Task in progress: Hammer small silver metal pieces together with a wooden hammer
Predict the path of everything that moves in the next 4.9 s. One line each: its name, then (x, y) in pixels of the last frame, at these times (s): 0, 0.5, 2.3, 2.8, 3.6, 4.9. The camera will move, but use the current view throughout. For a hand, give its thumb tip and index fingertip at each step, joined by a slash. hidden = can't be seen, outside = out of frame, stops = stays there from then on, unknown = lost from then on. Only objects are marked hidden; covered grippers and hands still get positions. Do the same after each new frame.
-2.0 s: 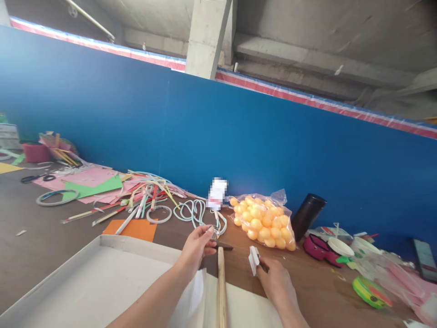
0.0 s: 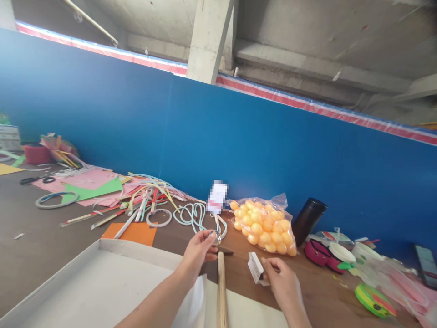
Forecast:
left hand: (215, 233)/(216, 233) (217, 234)/(217, 234) (213, 228)/(212, 229) (214, 228)/(213, 230) (213, 230)/(213, 232) (221, 238)/(225, 243)
right hand: (263, 257)/(264, 264) (272, 252)/(271, 255) (214, 217)/(216, 212) (218, 216)/(221, 211) (231, 241)/(229, 245) (229, 247)/(228, 249)

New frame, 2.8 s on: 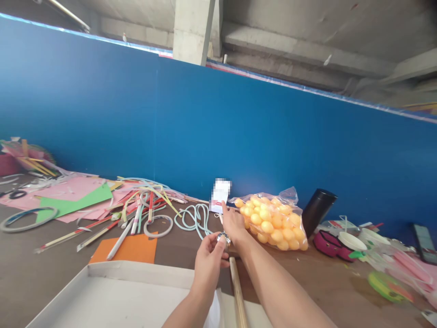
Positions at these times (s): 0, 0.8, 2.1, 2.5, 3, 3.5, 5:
small shiny silver metal piece: (225, 240) (224, 238) (234, 252) (235, 252) (235, 252) (236, 253) (235, 256)
left hand: (224, 235)/(222, 235) (222, 237)/(222, 238) (233, 247)/(237, 251) (233, 246)/(237, 252) (232, 246)/(236, 252) (232, 246)/(237, 252) (236, 250)/(238, 255)
right hand: (222, 216)/(225, 210) (244, 248)/(241, 252) (243, 255)/(241, 257) (244, 254)/(243, 258) (244, 254)/(243, 259) (244, 255)/(243, 259) (241, 255)/(237, 250)

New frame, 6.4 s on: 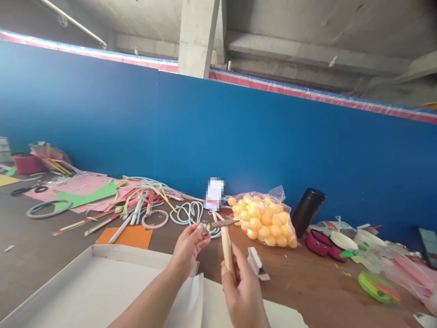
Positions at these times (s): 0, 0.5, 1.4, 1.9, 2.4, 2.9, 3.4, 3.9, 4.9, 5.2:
wooden-handled hammer: (229, 261) (226, 263) (223, 264) (226, 262) (224, 263) (222, 264) (222, 265) (226, 262) (220, 264) (220, 265)

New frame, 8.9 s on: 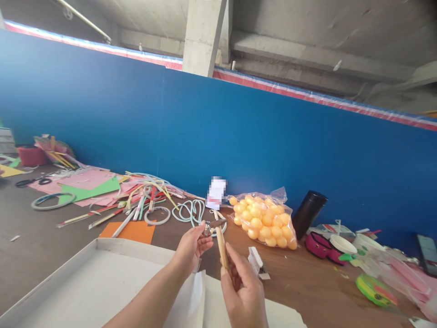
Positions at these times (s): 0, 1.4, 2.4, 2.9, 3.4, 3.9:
wooden-handled hammer: (224, 261) (231, 266) (214, 276) (209, 280) stops
right hand: (226, 268)/(227, 245) (230, 256)/(232, 245) (213, 281)/(212, 261) (223, 269)/(219, 261) (222, 269)/(215, 263) (240, 258)/(236, 251)

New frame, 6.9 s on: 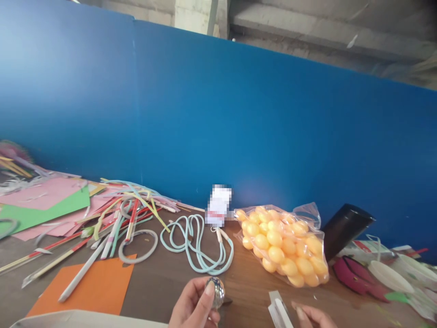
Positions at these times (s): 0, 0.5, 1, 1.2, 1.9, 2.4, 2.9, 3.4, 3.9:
small shiny silver metal piece: hidden (218, 293) (224, 298) (226, 300) outside outside stops

